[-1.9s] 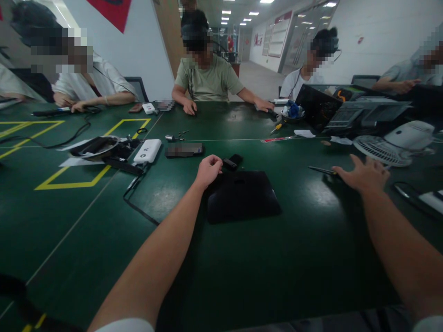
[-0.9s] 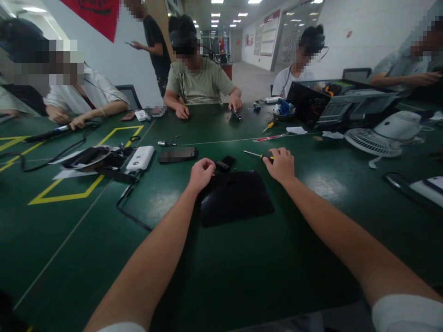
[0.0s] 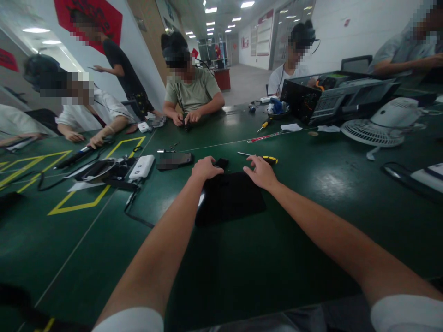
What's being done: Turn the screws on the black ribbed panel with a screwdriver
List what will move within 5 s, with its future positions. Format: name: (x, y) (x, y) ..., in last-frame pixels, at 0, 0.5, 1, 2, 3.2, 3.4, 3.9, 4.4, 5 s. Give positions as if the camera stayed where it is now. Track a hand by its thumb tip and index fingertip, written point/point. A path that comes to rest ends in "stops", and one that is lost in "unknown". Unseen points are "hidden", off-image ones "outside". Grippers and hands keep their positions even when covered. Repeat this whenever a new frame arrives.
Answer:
black ribbed panel: (230, 197) (230, 197) (230, 197) (230, 197) (226, 170) (224, 167) (212, 185) (211, 196) (221, 207)
black stand neck: (219, 164) (212, 168) (223, 178) (222, 186) (204, 171) (201, 174) hidden hidden hidden
left hand: (223, 172)/(215, 165) (217, 155)/(209, 168) (228, 162)/(216, 163) (236, 168)/(228, 177) (207, 164)/(206, 166) (204, 165)/(203, 168) (206, 177)/(208, 178) (185, 194)/(200, 182) (185, 219)/(203, 204)
right hand: (245, 167)/(245, 161) (244, 168)/(244, 160) (245, 168)/(245, 161) (244, 169)/(244, 163) (242, 176)/(241, 169) (223, 186)/(223, 166) (218, 198)/(218, 172) (222, 192)/(226, 163) (233, 171)/(232, 159)

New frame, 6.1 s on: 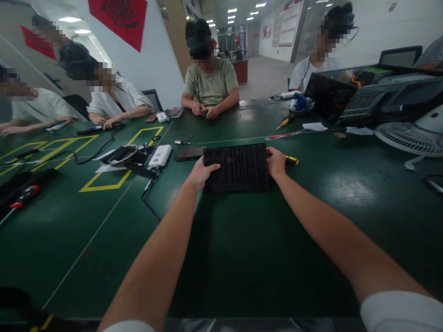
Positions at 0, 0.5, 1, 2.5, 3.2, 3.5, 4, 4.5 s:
yellow and black screwdriver: (287, 158) (287, 158) (287, 158) (287, 158) (280, 157) (286, 153) (290, 110) (266, 142)
right hand: (262, 155)/(258, 154) (265, 156)/(262, 153) (264, 137)/(265, 128) (233, 155)/(233, 151) (277, 160)/(280, 151) (284, 154)/(284, 154) (295, 123)/(297, 115) (279, 143)/(273, 136)

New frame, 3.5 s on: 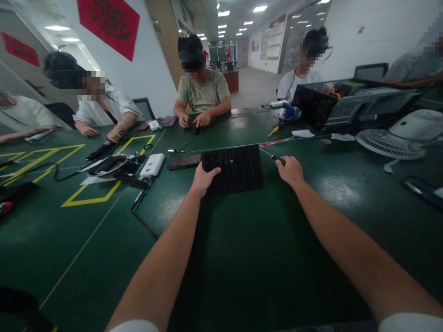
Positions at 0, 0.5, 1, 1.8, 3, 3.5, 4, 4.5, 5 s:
yellow and black screwdriver: (278, 160) (281, 121) (262, 151) (253, 153) (251, 154) (251, 155) (251, 156) (256, 150) (253, 154)
right hand: (277, 160)/(277, 161) (285, 133)/(287, 125) (272, 152)/(265, 146) (260, 155)/(254, 151) (256, 156)/(254, 153) (254, 154)/(254, 151) (254, 152)/(254, 154) (262, 150)/(263, 148) (257, 155)/(256, 152)

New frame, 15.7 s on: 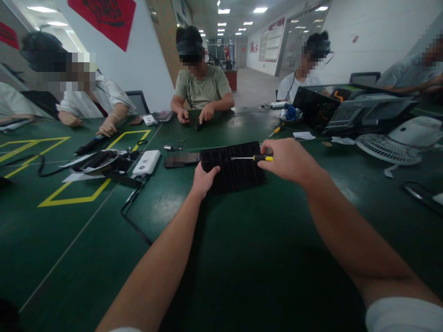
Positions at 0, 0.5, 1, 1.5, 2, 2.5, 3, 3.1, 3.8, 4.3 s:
right hand: (261, 161)/(262, 156) (263, 159)/(263, 158) (261, 156)/(264, 157) (261, 164)/(263, 159) (263, 161)/(264, 159) (262, 160)/(263, 156) (261, 157)/(262, 155) (261, 156)/(262, 155) (270, 159)/(264, 154) (271, 158)/(264, 153)

